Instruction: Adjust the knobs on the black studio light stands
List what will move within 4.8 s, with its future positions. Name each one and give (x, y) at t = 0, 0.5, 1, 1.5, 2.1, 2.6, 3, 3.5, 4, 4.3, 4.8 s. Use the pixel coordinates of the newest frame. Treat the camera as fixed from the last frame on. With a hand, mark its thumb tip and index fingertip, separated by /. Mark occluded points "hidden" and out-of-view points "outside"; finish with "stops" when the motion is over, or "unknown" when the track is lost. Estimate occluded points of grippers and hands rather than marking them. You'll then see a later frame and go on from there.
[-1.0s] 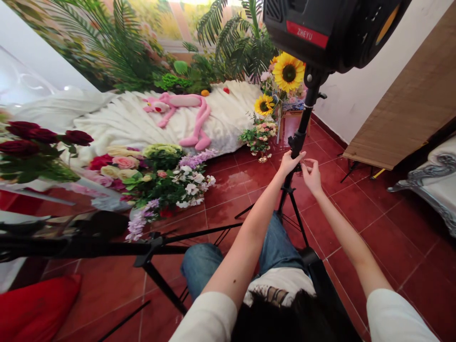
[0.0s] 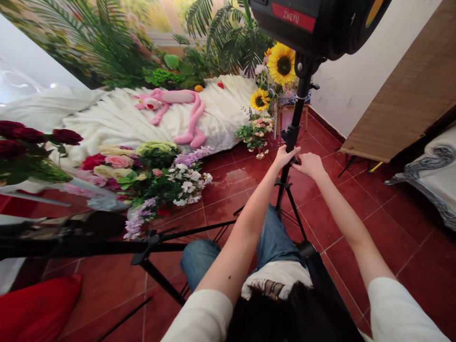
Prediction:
black light stand with boxy ZHEYU LED light: (291, 136) (291, 136) (290, 136) (285, 162) stops
black light stand with round dome lamp: (61, 247) (61, 247) (61, 247) (61, 247) outside outside outside outside outside outside outside
left hand: (303, 148)/(295, 151) (303, 148)/(295, 151) (299, 149)/(294, 149) (245, 208)/(246, 210) (69, 237)/(50, 246) (39, 241)/(48, 242) (34, 245)/(44, 244) (34, 245)/(34, 246) (50, 243)/(30, 244) (29, 251)/(32, 243) (34, 247)/(47, 240)
right hand: (291, 163)/(298, 163) (284, 164)/(292, 166) (286, 158)/(292, 173) (275, 168)/(273, 183) (142, 211)/(167, 221) (52, 223)/(80, 230) (61, 229)/(57, 228) (35, 244)/(40, 238) outside outside outside

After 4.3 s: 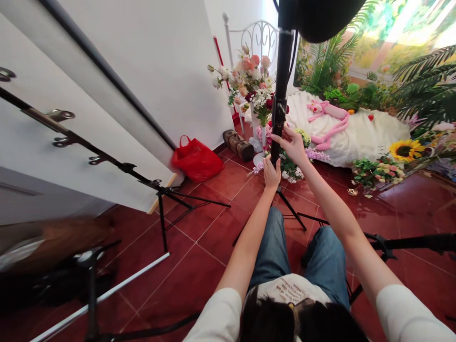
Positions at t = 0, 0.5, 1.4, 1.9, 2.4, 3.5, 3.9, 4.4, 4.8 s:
black light stand with boxy ZHEYU LED light: (442, 243) (442, 243) (442, 243) (442, 243) (442, 243) (442, 243) (442, 243) outside outside
black light stand with round dome lamp: (279, 114) (281, 98) (281, 98) (281, 99) (281, 98) (281, 97) (309, 165) stops
left hand: (278, 159)/(273, 155) (278, 159)/(274, 157) (278, 160)/(273, 157) (278, 160)/(274, 157) (278, 159)/(274, 157) (278, 183)/(270, 176) (329, 210)/(324, 200) outside outside
right hand: (271, 136)/(270, 125) (276, 132)/(273, 118) (279, 152)/(282, 150) (279, 154)/(279, 155) unknown

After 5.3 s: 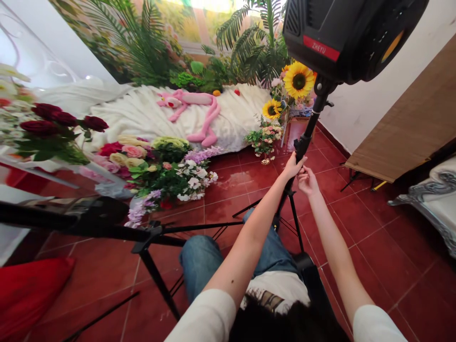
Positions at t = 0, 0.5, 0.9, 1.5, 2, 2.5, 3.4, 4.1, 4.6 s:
black light stand with boxy ZHEYU LED light: (302, 144) (301, 146) (302, 144) (314, 112) (314, 112) (315, 112) (316, 113) (316, 112) (315, 116)
left hand: (308, 157)/(303, 155) (307, 158)/(303, 154) (301, 164)/(301, 155) (307, 154)/(303, 158) (306, 154)/(304, 159) (307, 154)/(303, 160) (308, 154)/(304, 160) (308, 156)/(303, 161) (292, 177)/(292, 175)
right hand: (301, 167)/(303, 169) (311, 165)/(310, 163) (289, 150)/(294, 152) (293, 121)/(300, 127) (303, 148)/(310, 142) (299, 174)/(304, 177) (300, 172)/(304, 175) (296, 168)/(300, 174) (304, 165)/(300, 175)

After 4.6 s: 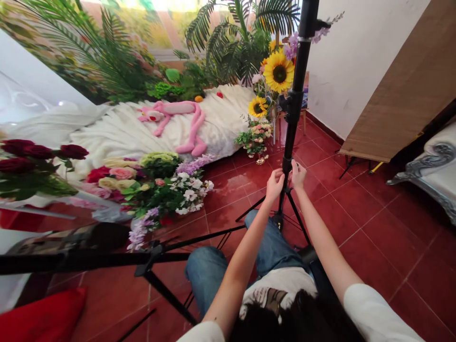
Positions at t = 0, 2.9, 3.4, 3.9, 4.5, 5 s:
black light stand with boxy ZHEYU LED light: (294, 109) (280, 170) stops
black light stand with round dome lamp: (39, 262) outside outside outside outside (6, 255)
left hand: (284, 174)/(284, 172) (13, 251)/(32, 249) (40, 250)/(37, 251) (52, 256)/(61, 248) (46, 250)/(61, 256) (51, 249)/(63, 256)
right hand: (294, 160)/(292, 171) outside/(12, 229) outside outside (59, 265)/(48, 249) (18, 261)/(18, 247)

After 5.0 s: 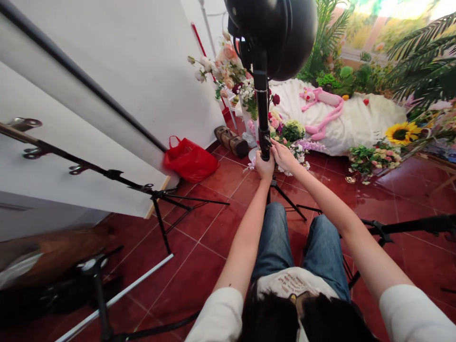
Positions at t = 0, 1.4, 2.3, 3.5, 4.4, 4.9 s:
black light stand with boxy ZHEYU LED light: (435, 224) (435, 224) outside outside outside outside
black light stand with round dome lamp: (264, 141) (263, 155) stops
left hand: (270, 149)/(266, 155) (324, 199)/(319, 192) outside outside outside outside
right hand: (270, 147)/(266, 140) (378, 239)/(367, 235) (432, 265)/(421, 264) outside outside outside

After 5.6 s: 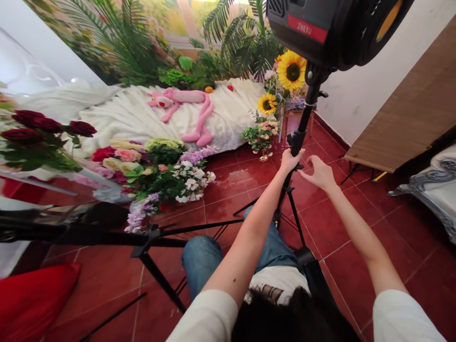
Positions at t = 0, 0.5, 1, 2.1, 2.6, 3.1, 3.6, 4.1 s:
black light stand with round dome lamp: (64, 234) (64, 234) (64, 234) (64, 234) (64, 234) (64, 234) outside outside
left hand: (306, 150)/(302, 152) (308, 151)/(303, 152) (307, 152)/(303, 152) (307, 152)/(303, 153) (278, 196)/(278, 198) (148, 228)/(150, 238) (58, 221)/(56, 229) (69, 226)/(63, 229)
right hand: (299, 170)/(304, 163) (298, 161)/(298, 174) (302, 162)/(304, 170) (294, 165)/(298, 173) (302, 161)/(297, 174) (252, 173)/(247, 190) (116, 206)/(145, 216) unknown

